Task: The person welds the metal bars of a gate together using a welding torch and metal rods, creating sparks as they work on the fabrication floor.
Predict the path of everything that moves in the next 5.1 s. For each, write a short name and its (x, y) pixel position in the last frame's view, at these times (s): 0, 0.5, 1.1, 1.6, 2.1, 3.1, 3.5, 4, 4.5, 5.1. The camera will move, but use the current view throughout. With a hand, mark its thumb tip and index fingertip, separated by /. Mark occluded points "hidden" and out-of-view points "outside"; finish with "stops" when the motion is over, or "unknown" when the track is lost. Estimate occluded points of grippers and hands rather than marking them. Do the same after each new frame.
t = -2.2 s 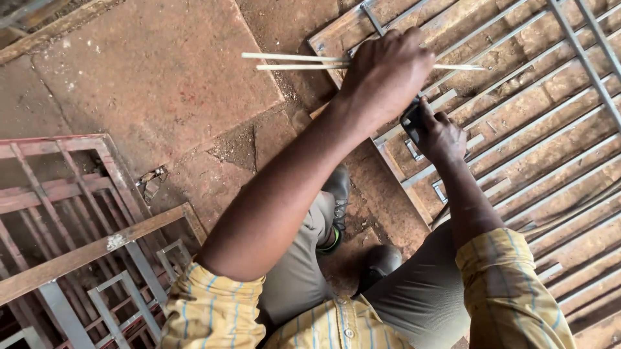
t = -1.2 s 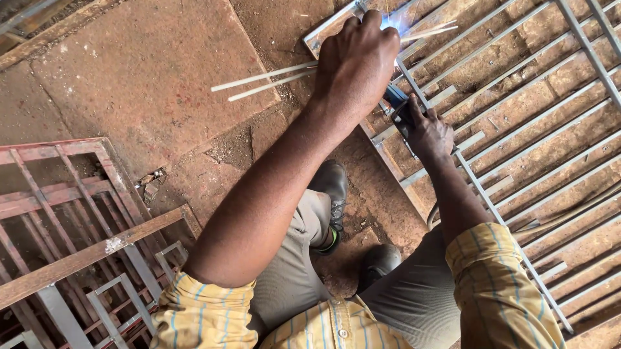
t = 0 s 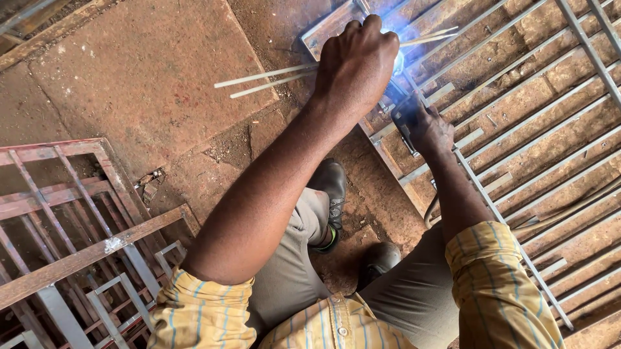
blue and black welding electrode holder: (405, 109) (404, 107) (406, 100) (424, 150) (440, 157) (435, 150) (441, 148) (447, 143) (445, 144) (438, 148)
bunch of thin pale welding rods: (338, 63) (339, 65) (339, 61) (383, 59) (402, 65) (397, 65) stops
left hand: (375, 56)/(375, 52) (377, 57)/(377, 50) (377, 54)/(377, 45) (422, 55)/(427, 39) (444, 58)/(452, 43) (444, 46)/(448, 43) (442, 52)/(444, 50) (445, 52)/(450, 43) (443, 51)/(452, 40) (440, 47)/(449, 40)
right hand: (407, 118)/(414, 94) (410, 113)/(422, 90) (406, 117)/(423, 86) (430, 163)/(436, 135) (443, 171)/(452, 144) (438, 166)/(449, 143) (437, 162)/(455, 137) (441, 161)/(465, 135) (441, 161)/(462, 135) (445, 154)/(456, 135)

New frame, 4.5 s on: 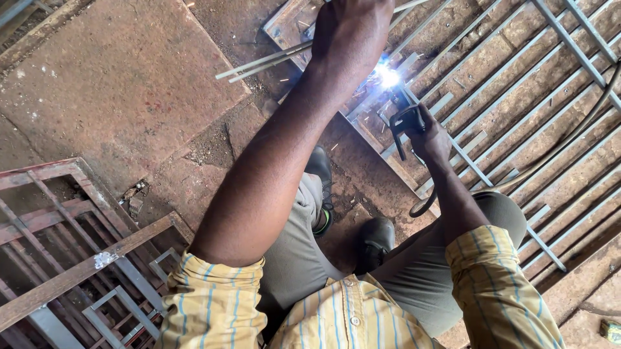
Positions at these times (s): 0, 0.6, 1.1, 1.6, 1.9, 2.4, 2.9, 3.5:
blue and black welding electrode holder: (407, 114) (400, 119) (455, 106) (463, 173) (462, 176) (454, 168) (452, 168) (449, 169)
bunch of thin pale welding rods: (332, 38) (331, 37) (341, 49) (325, 62) (324, 70) (321, 73) stops
left hand: (373, 15)/(379, 3) (368, 11)/(374, 2) (388, 19)/(392, 25) (351, 71)/(364, 70) (348, 71)/(369, 66) (348, 77)/(365, 68) (347, 79)/(367, 67) (343, 85)/(366, 72)
right hand: (405, 131)/(420, 102) (407, 123)/(415, 103) (456, 128)/(468, 94) (466, 191)/(474, 162) (466, 190)/(469, 164) (463, 182)/(468, 159) (457, 187)/(469, 159) (456, 183)/(465, 158)

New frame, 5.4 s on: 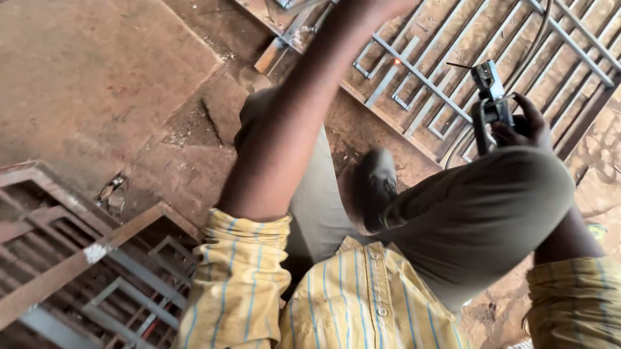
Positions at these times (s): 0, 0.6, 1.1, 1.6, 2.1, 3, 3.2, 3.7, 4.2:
blue and black welding electrode holder: (493, 109) (473, 130) (476, 104) (463, 107) (464, 105) (462, 108) stops
bunch of thin pale welding rods: hidden (496, 12) outside (469, 3) (465, 20) (482, 2) (479, 2) (478, 0) outside
right hand: (500, 122)/(518, 93) (469, 144)/(485, 119) (471, 126)/(488, 97) (454, 127)/(471, 99) (457, 126)/(470, 94) (454, 133)/(469, 100) (452, 133)/(468, 99) (453, 131)/(468, 98) (456, 132)/(472, 102)

